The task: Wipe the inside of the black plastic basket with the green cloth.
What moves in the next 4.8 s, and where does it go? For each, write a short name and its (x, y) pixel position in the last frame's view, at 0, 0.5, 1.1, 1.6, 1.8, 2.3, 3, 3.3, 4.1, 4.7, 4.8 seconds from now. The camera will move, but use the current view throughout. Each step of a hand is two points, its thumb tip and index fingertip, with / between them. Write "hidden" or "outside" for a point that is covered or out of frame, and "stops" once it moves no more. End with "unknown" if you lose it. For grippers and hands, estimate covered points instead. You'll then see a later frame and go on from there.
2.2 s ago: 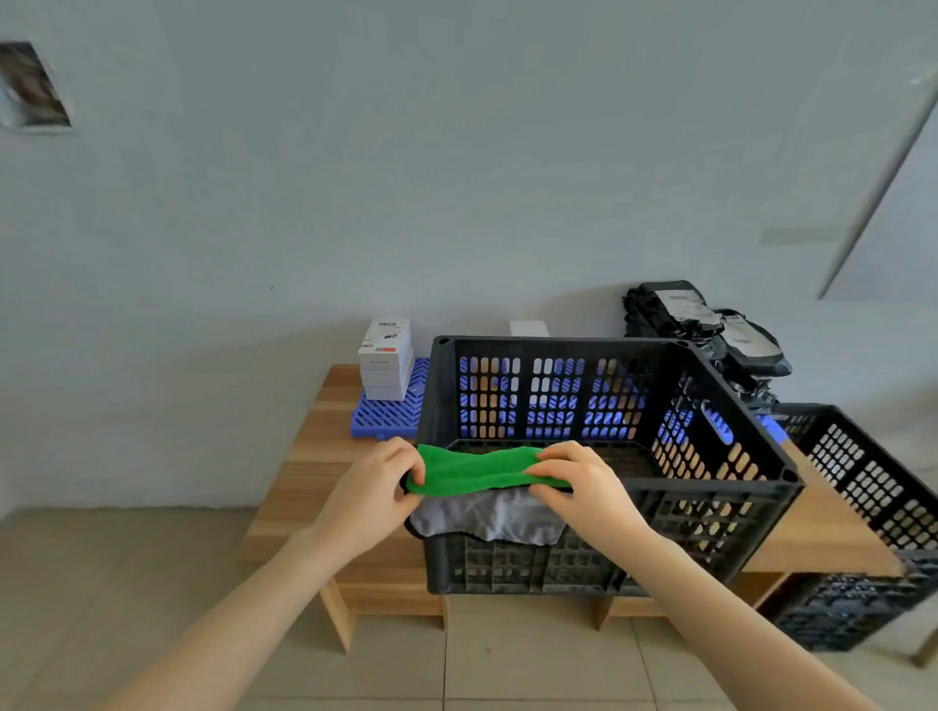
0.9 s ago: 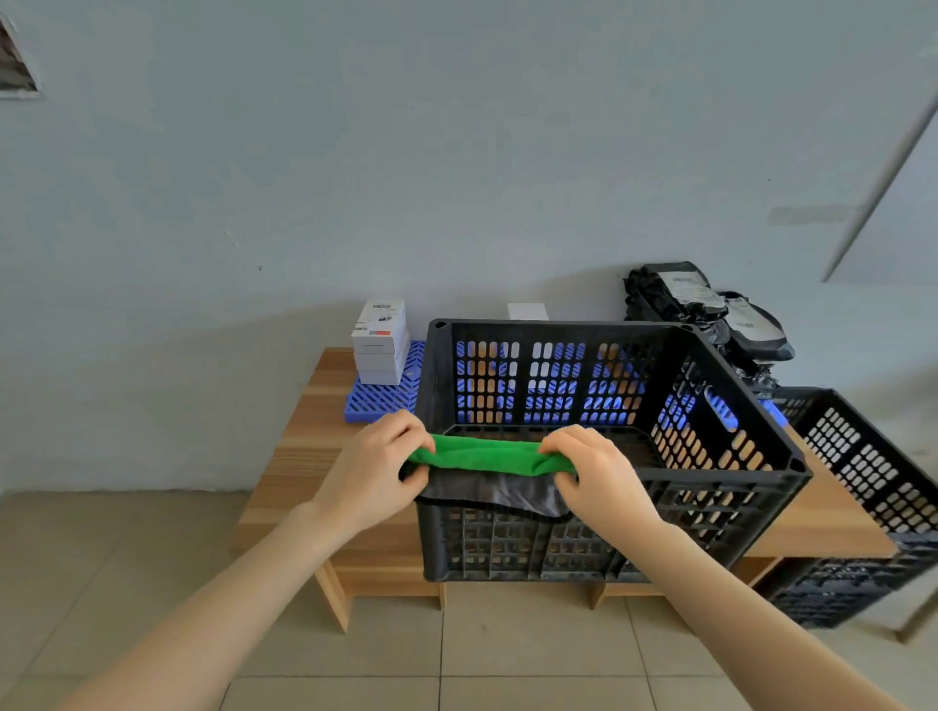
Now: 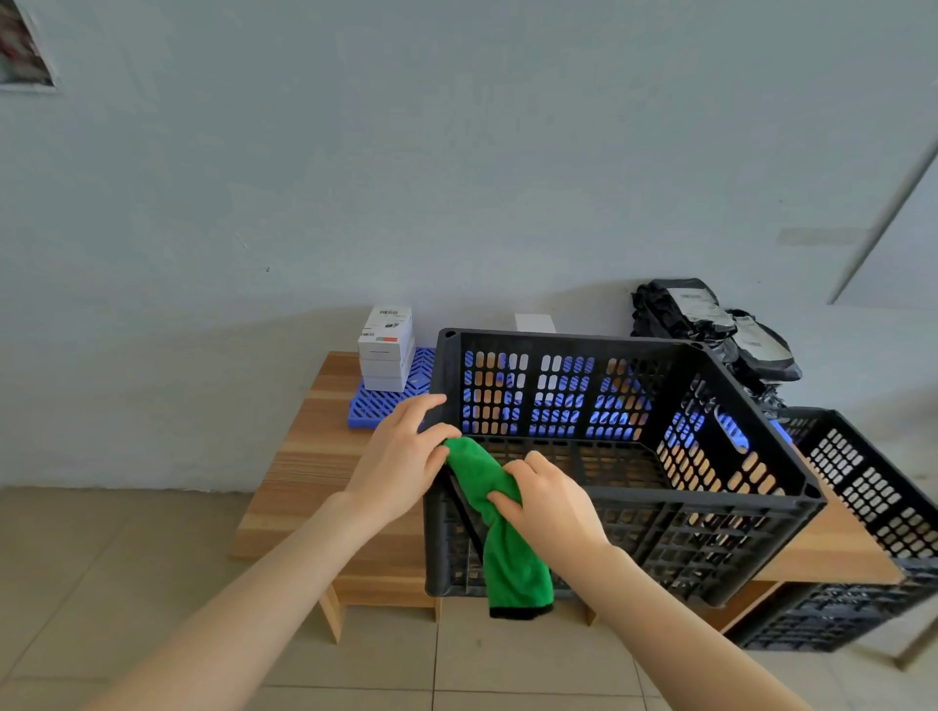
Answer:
green cloth: (503, 535) (462, 542) (516, 538) (532, 547) (479, 543) (494, 537) (658, 541) (706, 545) (508, 541) (493, 538) (520, 540)
left hand: (439, 452)/(452, 433) (421, 497)/(429, 450) (444, 478)/(444, 444) (445, 482)/(441, 473) (437, 495)/(434, 481) (442, 521)/(460, 472) (594, 535)/(573, 466) (597, 543)/(578, 470) (447, 526)/(449, 469) (465, 517)/(468, 460) (488, 519)/(489, 462)
right hand: (490, 490)/(503, 472) (446, 489)/(457, 479) (492, 497)/(513, 480) (506, 494)/(527, 481) (456, 497)/(477, 482) (484, 506)/(482, 470) (649, 507)/(647, 475) (699, 508)/(695, 476) (497, 507)/(496, 471) (482, 503)/(483, 470) (507, 507)/(508, 472)

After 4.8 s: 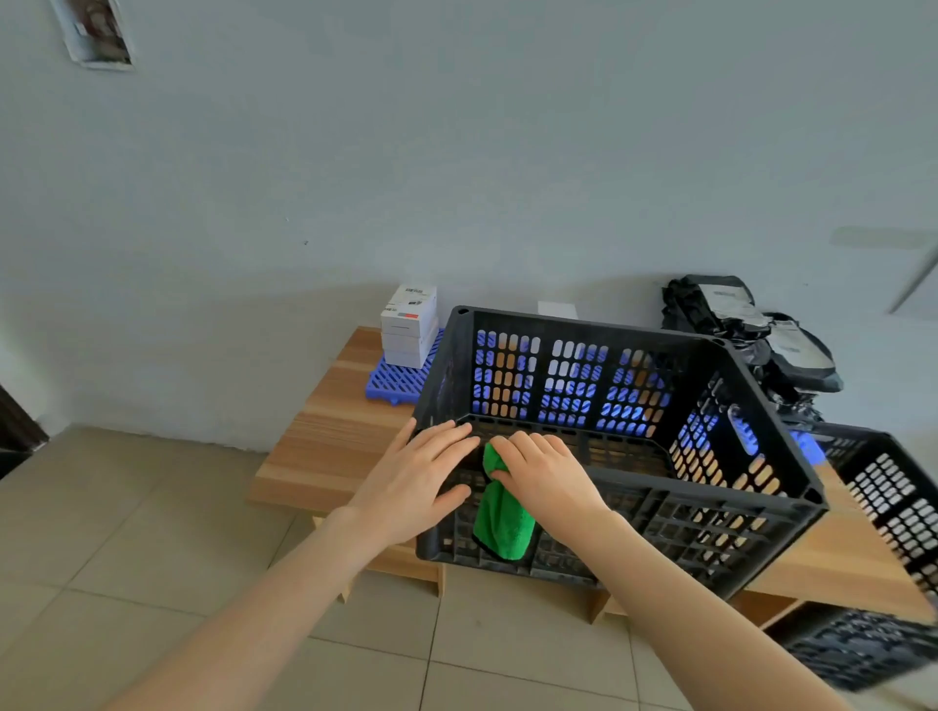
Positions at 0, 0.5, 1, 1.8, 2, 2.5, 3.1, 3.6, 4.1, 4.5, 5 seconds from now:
green cloth: (503, 509) (668, 533) (796, 549) (697, 534) (761, 547) (658, 542) (457, 504) (670, 539) (745, 563) (564, 525) (468, 504)
left hand: (470, 482)/(478, 429) (616, 511)/(621, 460) (678, 530)/(679, 475) (546, 462)/(530, 465) (546, 463)/(532, 465) (481, 458)/(474, 450) (418, 443)/(428, 414) (419, 443)/(427, 411) (422, 445)/(426, 409) (431, 445)/(434, 408) (409, 441)/(421, 409)
right hand: (494, 476)/(499, 443) (658, 493)/(648, 461) (784, 520)/(774, 483) (696, 497)/(686, 469) (767, 512)/(760, 487) (648, 502)/(652, 472) (438, 461)/(451, 439) (662, 505)/(668, 475) (720, 509)/(729, 496) (534, 488)/(549, 468) (444, 477)/(456, 443)

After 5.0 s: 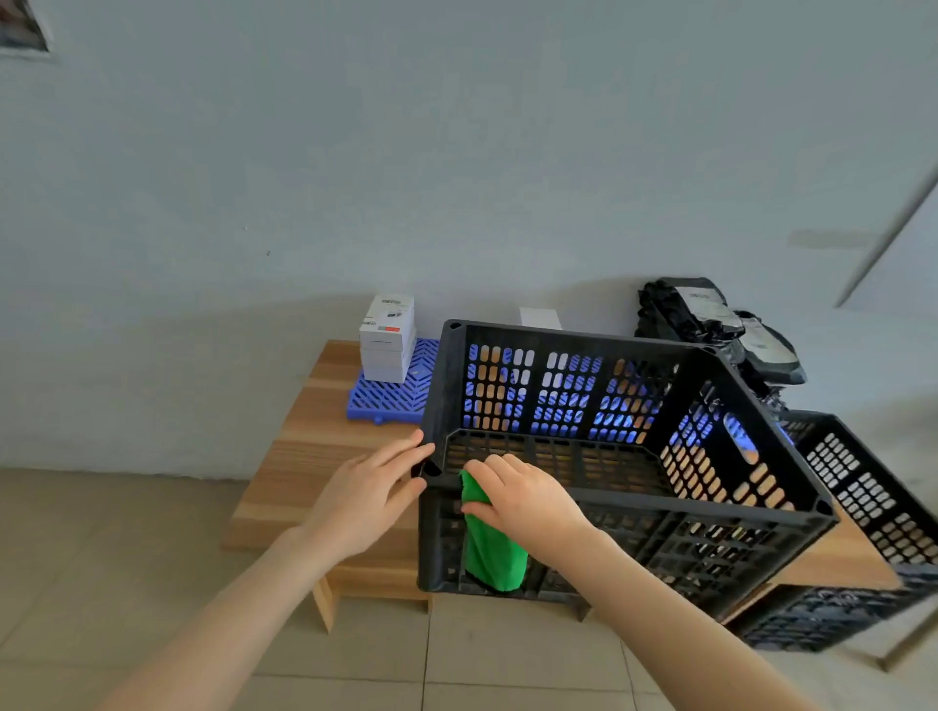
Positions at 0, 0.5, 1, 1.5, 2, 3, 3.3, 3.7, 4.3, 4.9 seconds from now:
green cloth: (492, 540) (721, 561) (797, 564) (660, 472) (467, 419) (466, 357) (465, 362) (468, 449) (465, 366) (456, 431)
left hand: (427, 479)/(434, 441) (429, 474)/(437, 437) (441, 473)/(438, 436) (459, 470)/(448, 442) (446, 462)/(408, 434) (435, 435)/(412, 412) (434, 434)/(415, 417) (434, 451)/(417, 462) (428, 447)/(410, 439) (431, 449)/(421, 448)
right hand: (464, 512)/(473, 474) (694, 541)/(682, 477) (798, 569)/(776, 513) (646, 442)/(623, 411) (469, 410)/(438, 386) (455, 347)/(433, 334) (446, 343)/(431, 339) (417, 413)/(426, 421) (442, 336)/(429, 336) (457, 441)/(410, 410)

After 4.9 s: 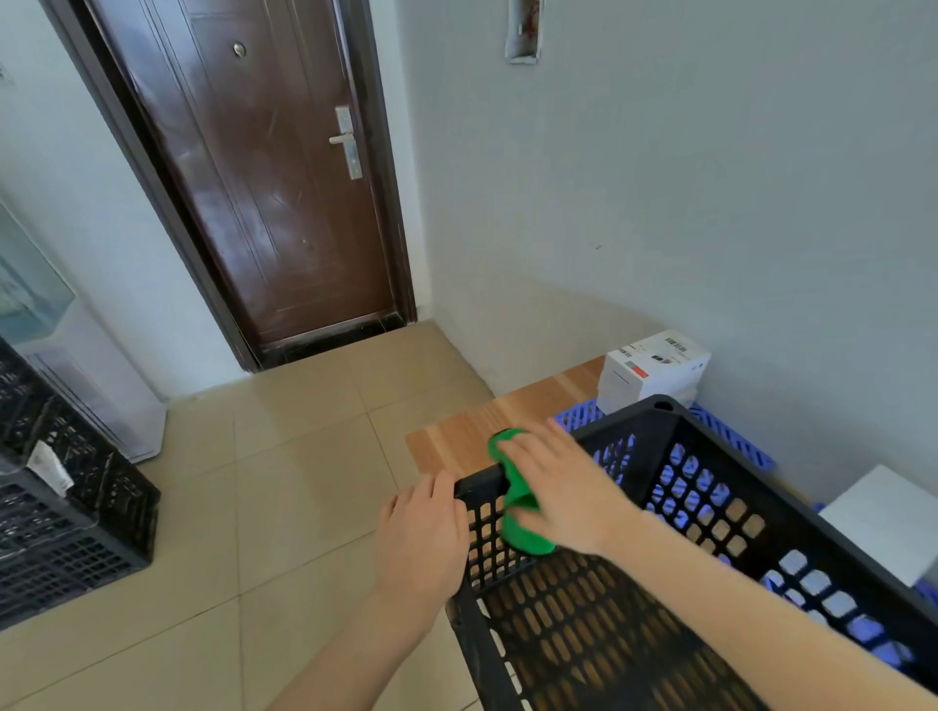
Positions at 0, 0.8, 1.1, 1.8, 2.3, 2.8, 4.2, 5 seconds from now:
green cloth: (520, 506) (645, 442) (549, 490) (607, 458) (642, 442) (698, 482) (800, 578) (727, 517)
left hand: (451, 490)/(461, 484) (465, 494)/(473, 446) (459, 491)/(463, 437) (459, 508)/(477, 472) (559, 449)/(567, 415) (677, 427)/(701, 394) (656, 448)/(696, 418) (635, 449)/(674, 416)
right hand: (507, 514)/(497, 446) (647, 418)/(636, 378) (539, 467)/(534, 438) (596, 442)/(595, 416) (643, 411)/(661, 372) (709, 487)/(739, 452) (832, 569)/(863, 545) (747, 509)/(770, 480)

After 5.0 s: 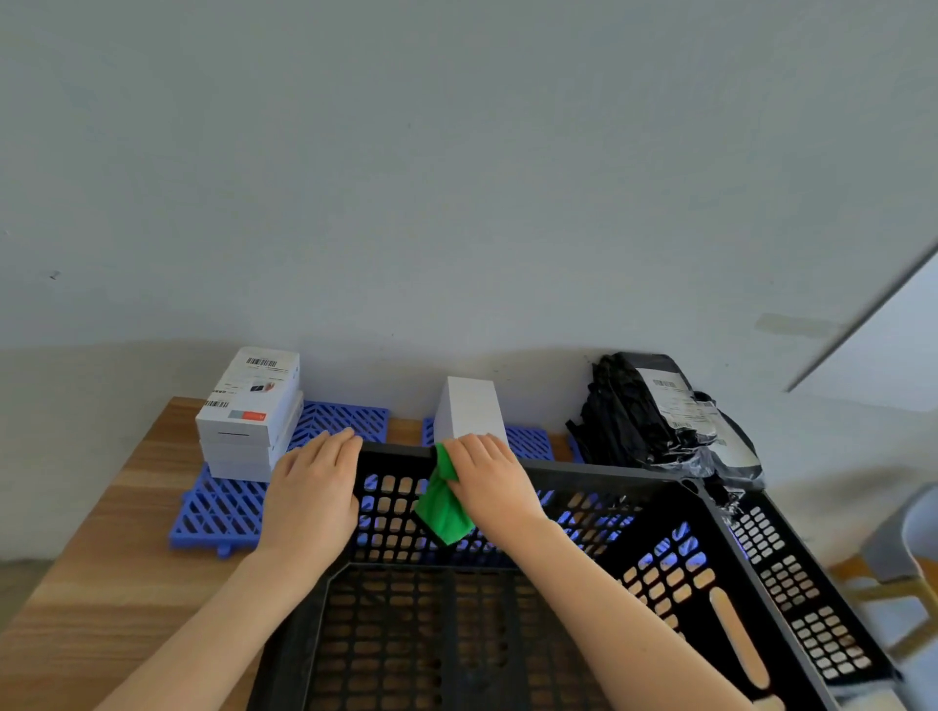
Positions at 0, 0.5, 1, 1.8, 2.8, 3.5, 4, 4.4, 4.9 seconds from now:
green cloth: (443, 503) (635, 509) (641, 516) (380, 497) (659, 508) (699, 559) (702, 585) (675, 530) (751, 680)
left hand: (338, 512)/(350, 452) (335, 520)/(373, 444) (356, 517)/(386, 446) (364, 508)/(363, 419) (404, 495)/(412, 446) (642, 519)/(669, 469) (638, 497)/(672, 471) (636, 500)/(674, 465) (635, 500)/(670, 462)
right hand: (448, 485)/(447, 451) (643, 514)/(632, 468) (636, 484)/(630, 458) (372, 459)/(364, 429) (671, 494)/(675, 458) (719, 547)/(739, 541) (724, 572)/(742, 557) (704, 511)/(715, 501) (773, 650)/(793, 636)

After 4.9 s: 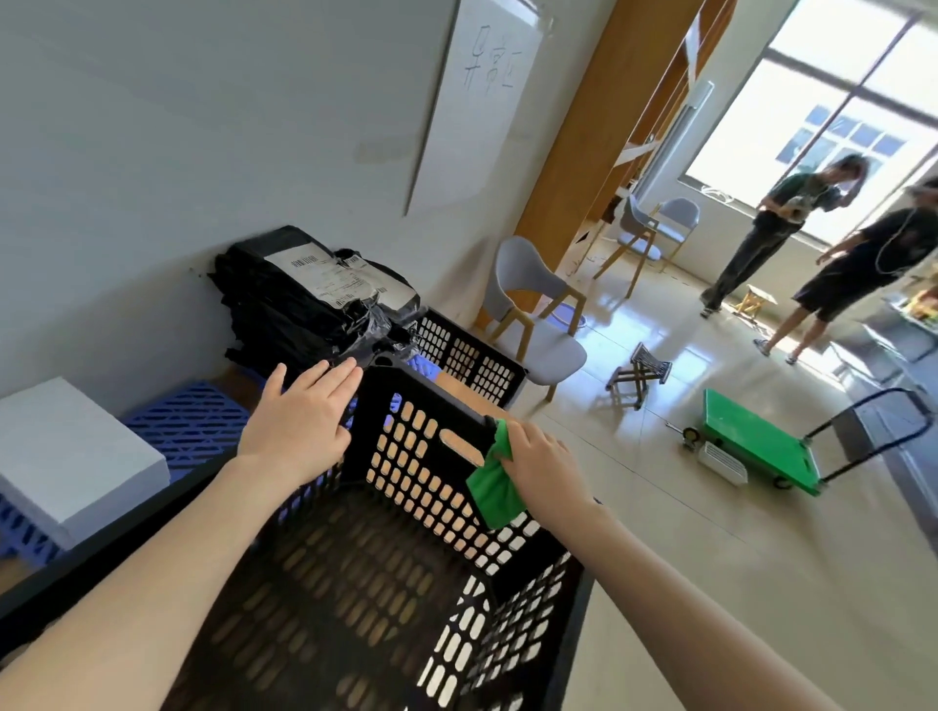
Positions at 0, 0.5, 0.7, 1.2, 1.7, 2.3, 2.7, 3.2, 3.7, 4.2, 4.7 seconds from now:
green cloth: (494, 482) (552, 529) (517, 503) (391, 410) (545, 516) (438, 442) (403, 420) (550, 525) (458, 455) (413, 425) (557, 518)
left hand: (347, 415)/(357, 355) (353, 424)/(364, 363) (353, 424)/(367, 364) (340, 432)/(356, 370) (348, 425)/(360, 362) (349, 420)/(367, 359) (343, 425)/(360, 363) (347, 424)/(361, 360) (352, 424)/(371, 362) (339, 433)/(360, 369) (345, 429)/(363, 362)
right hand: (497, 451)/(502, 429) (561, 490)/(573, 485) (516, 465)/(529, 453) (402, 373)/(405, 358) (539, 483)/(549, 469) (440, 406)/(455, 398) (416, 384)/(419, 372) (550, 486)/(561, 481) (457, 417)/(474, 414) (416, 389)/(425, 378) (557, 482)/(570, 483)

